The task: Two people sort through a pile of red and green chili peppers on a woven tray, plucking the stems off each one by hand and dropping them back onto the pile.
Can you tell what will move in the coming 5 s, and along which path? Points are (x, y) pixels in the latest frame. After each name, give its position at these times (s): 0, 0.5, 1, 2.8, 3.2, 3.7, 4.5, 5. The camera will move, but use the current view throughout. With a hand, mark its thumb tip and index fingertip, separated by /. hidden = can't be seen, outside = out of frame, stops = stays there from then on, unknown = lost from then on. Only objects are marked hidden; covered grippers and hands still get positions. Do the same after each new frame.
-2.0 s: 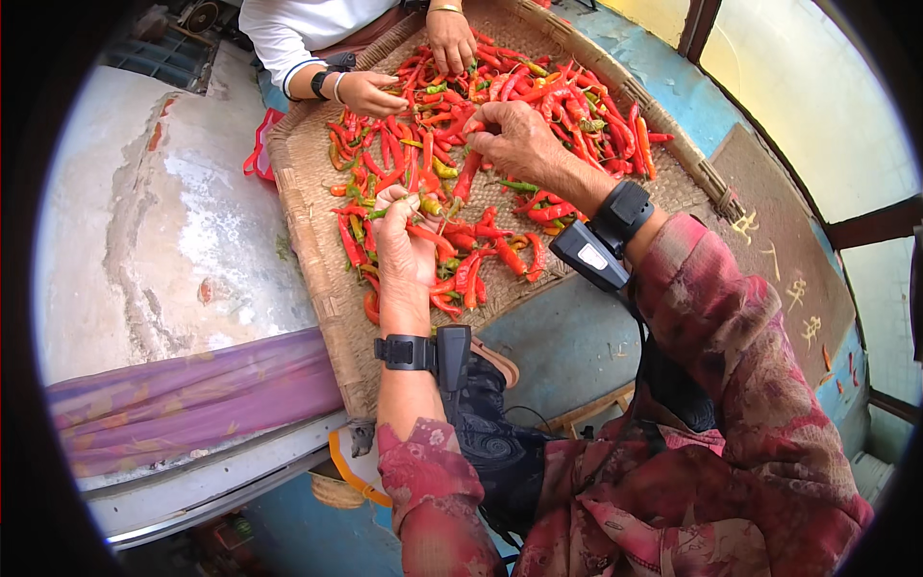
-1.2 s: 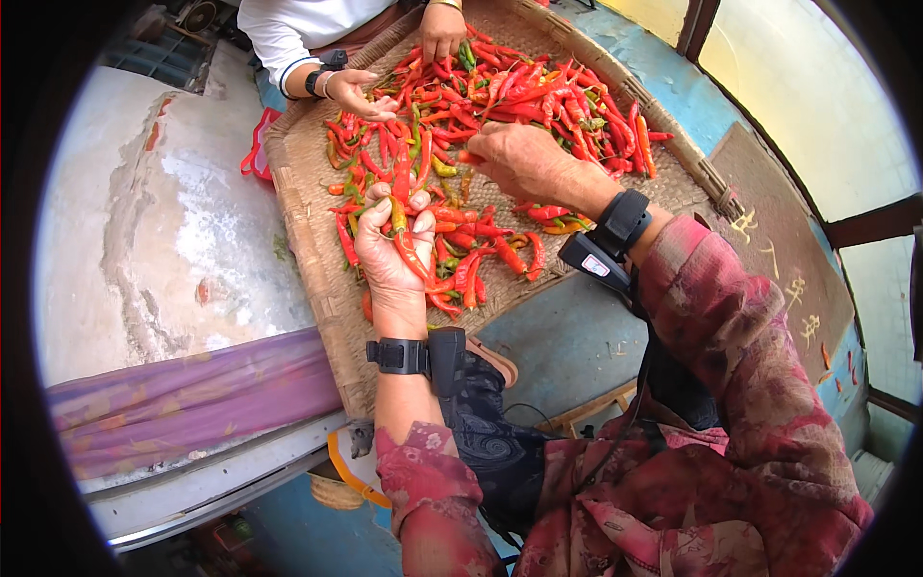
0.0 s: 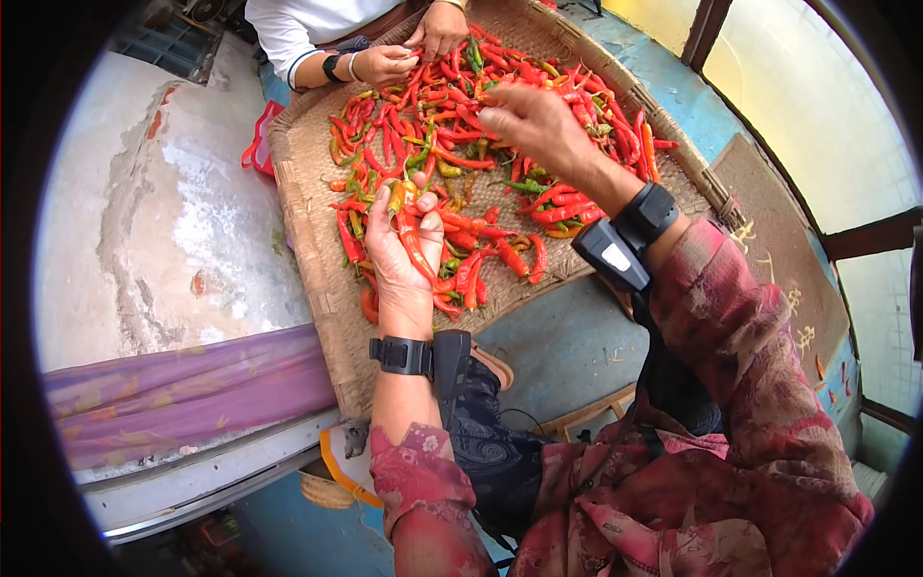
curved red chili pepper: (415, 248) (420, 247) (452, 255) hidden hidden hidden hidden hidden
small green chili pepper: hidden hidden (414, 187) (462, 201) hidden hidden hidden hidden
large red chili pepper: hidden hidden hidden hidden (431, 223) (409, 214) (387, 218) (367, 220)
slim red chili pepper: hidden hidden hidden hidden hidden (489, 231) (431, 223) (408, 224)
left hand: (380, 188)/(393, 178) (389, 182)/(399, 180) (439, 179)/(439, 176) (492, 195)/(465, 169) (489, 256)/(514, 216) (470, 214)/(476, 205) (419, 199)/(404, 187) (402, 195)/(387, 179)
right hand: (486, 121)/(500, 103) (491, 178)/(505, 176) (450, 212)/(464, 213) (461, 187)/(467, 185) (541, 66)/(559, 62) (497, 115)/(500, 103) (460, 204)/(456, 192) (508, 114)/(505, 88)

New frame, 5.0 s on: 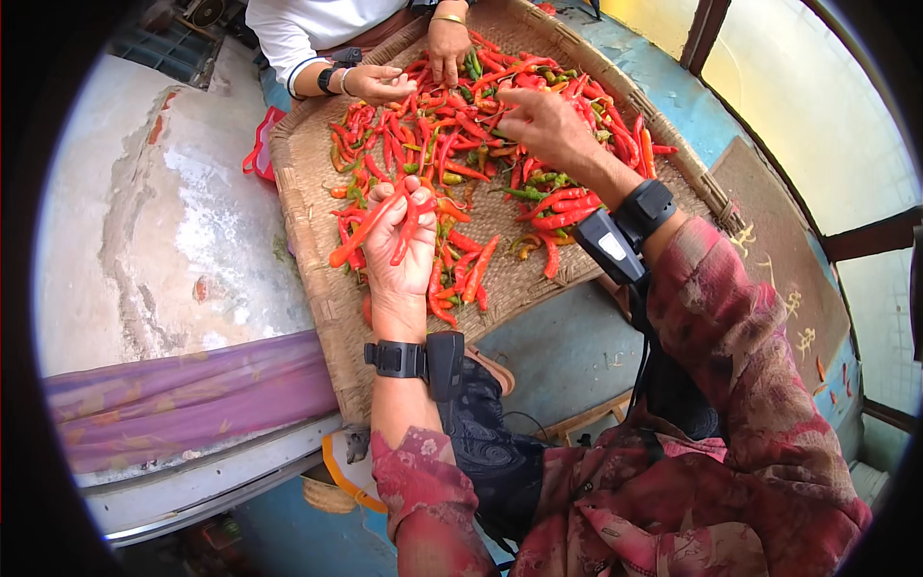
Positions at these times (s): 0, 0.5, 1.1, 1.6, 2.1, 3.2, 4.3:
large red chili pepper: (365, 231) (386, 227) (425, 214) (398, 190) (445, 162) (575, 68) (575, 68)
slim red chili pepper: (405, 234) (431, 229) (438, 221) (443, 215) (462, 206) hidden hidden
thick orange chili pepper: hidden hidden hidden hidden hidden (474, 269) (449, 250)
orange-red chili pepper: hidden hidden hidden hidden hidden (485, 221) (410, 202)
left hand: (399, 205)/(385, 189) (423, 199)/(411, 180) (451, 198)/(443, 183) (431, 188)/(433, 185) (493, 198)/(494, 200) (486, 221)/(460, 195) (429, 207)/(428, 182)
right hand: (503, 122)/(501, 96) (453, 226)/(443, 184) (448, 218)/(431, 196) (477, 141)/(481, 151) (469, 181)/(476, 169) (496, 133)/(494, 125) (462, 212)/(453, 191)

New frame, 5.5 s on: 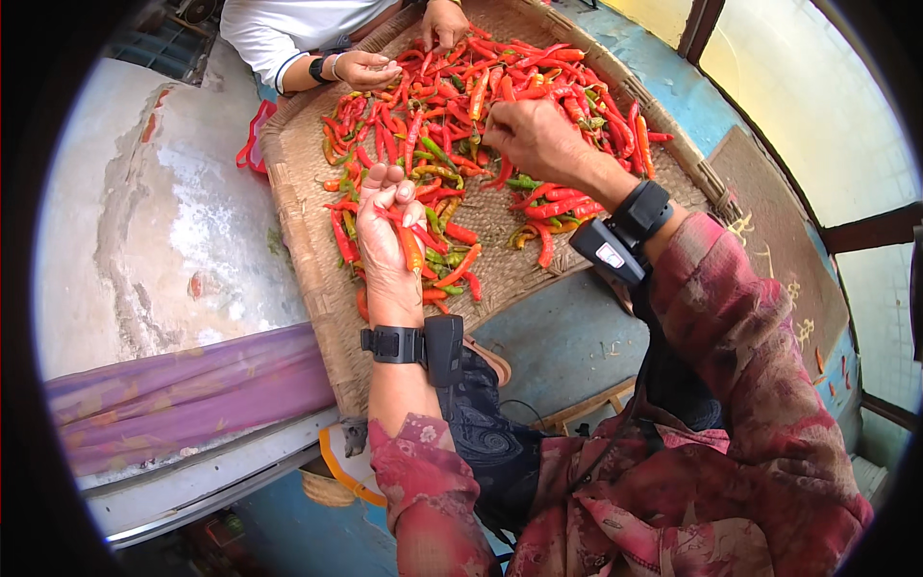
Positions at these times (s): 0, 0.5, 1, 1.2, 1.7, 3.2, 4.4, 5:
thick orange chili pepper: (408, 245) (422, 242) (435, 233) (415, 260) (436, 219) (480, 89) stops
left hand: (391, 189)/(381, 165) (399, 182)/(390, 158) (412, 174)/(406, 150) (382, 198)/(384, 178) (403, 181)/(397, 167) (507, 246)/(500, 234) (447, 202)/(443, 159) (413, 217)/(404, 197)
right hand: (491, 133)/(500, 132) (436, 223)/(450, 216) (448, 233)/(457, 245) (423, 252)/(438, 265) (506, 93)/(505, 115) (504, 156)/(501, 139) (515, 110)/(524, 96) (506, 122)/(514, 118)

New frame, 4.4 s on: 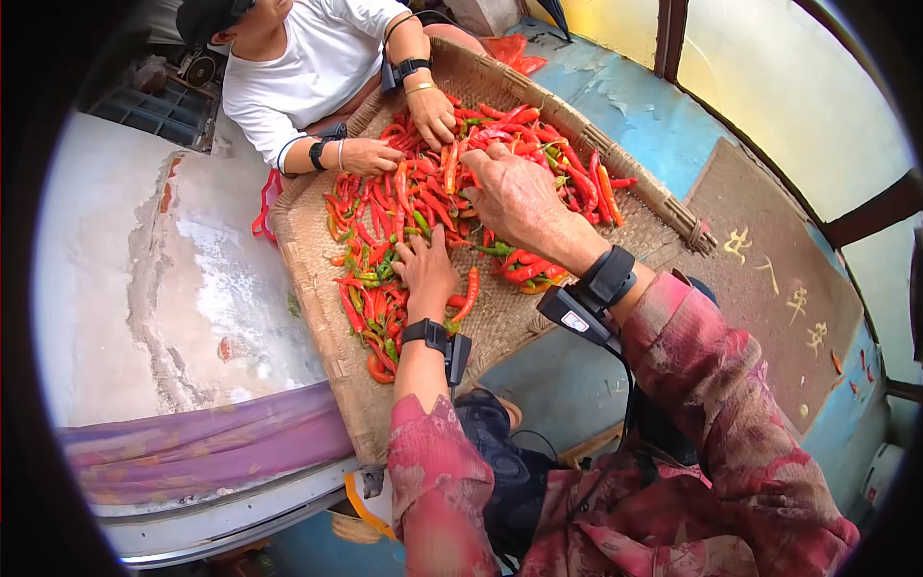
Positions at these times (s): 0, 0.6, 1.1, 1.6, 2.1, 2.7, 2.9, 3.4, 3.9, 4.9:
long yellow-green chili pepper: hidden (414, 241) (398, 262) (444, 214) (505, 142) (532, 126) (536, 143) stops
tapered red chili pepper: hidden (407, 270) (357, 309) (343, 322) hidden hidden hidden hidden hidden hidden
green-orange chili pepper: hidden hidden hidden hidden hidden hidden hidden (419, 273) (486, 143) hidden
left hand: (443, 267)/(435, 228) (412, 285)/(402, 268) (394, 297)/(383, 291) (371, 303)/(364, 298) (408, 294)/(391, 286) (420, 292)/(396, 276) (424, 289)/(406, 275) (432, 295)/(420, 278) (411, 297)/(378, 267) (465, 306)/(463, 287)
right hand: (478, 188)/(485, 173) (474, 199)/(481, 194) (429, 269)/(448, 260) (434, 220)/(443, 227) (497, 148)/(504, 161) (520, 132)/(529, 121) (464, 216)/(461, 200) (429, 244)/(436, 244) (492, 139)/(498, 126) (458, 211)/(456, 205)

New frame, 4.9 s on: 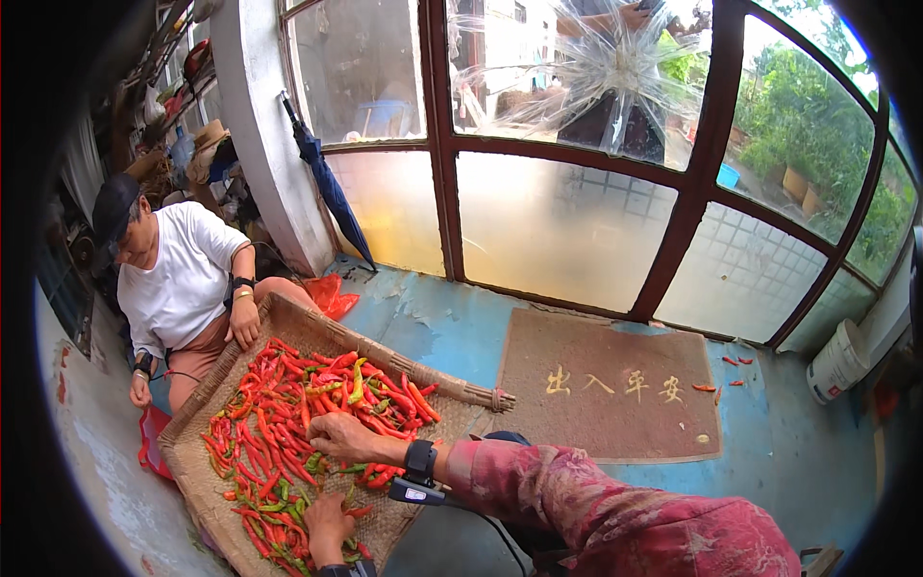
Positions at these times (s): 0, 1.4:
left hand: (349, 520)/(340, 506) (318, 514)/(299, 509)
right hand: (316, 442)/(313, 438) (314, 502)/(324, 501)

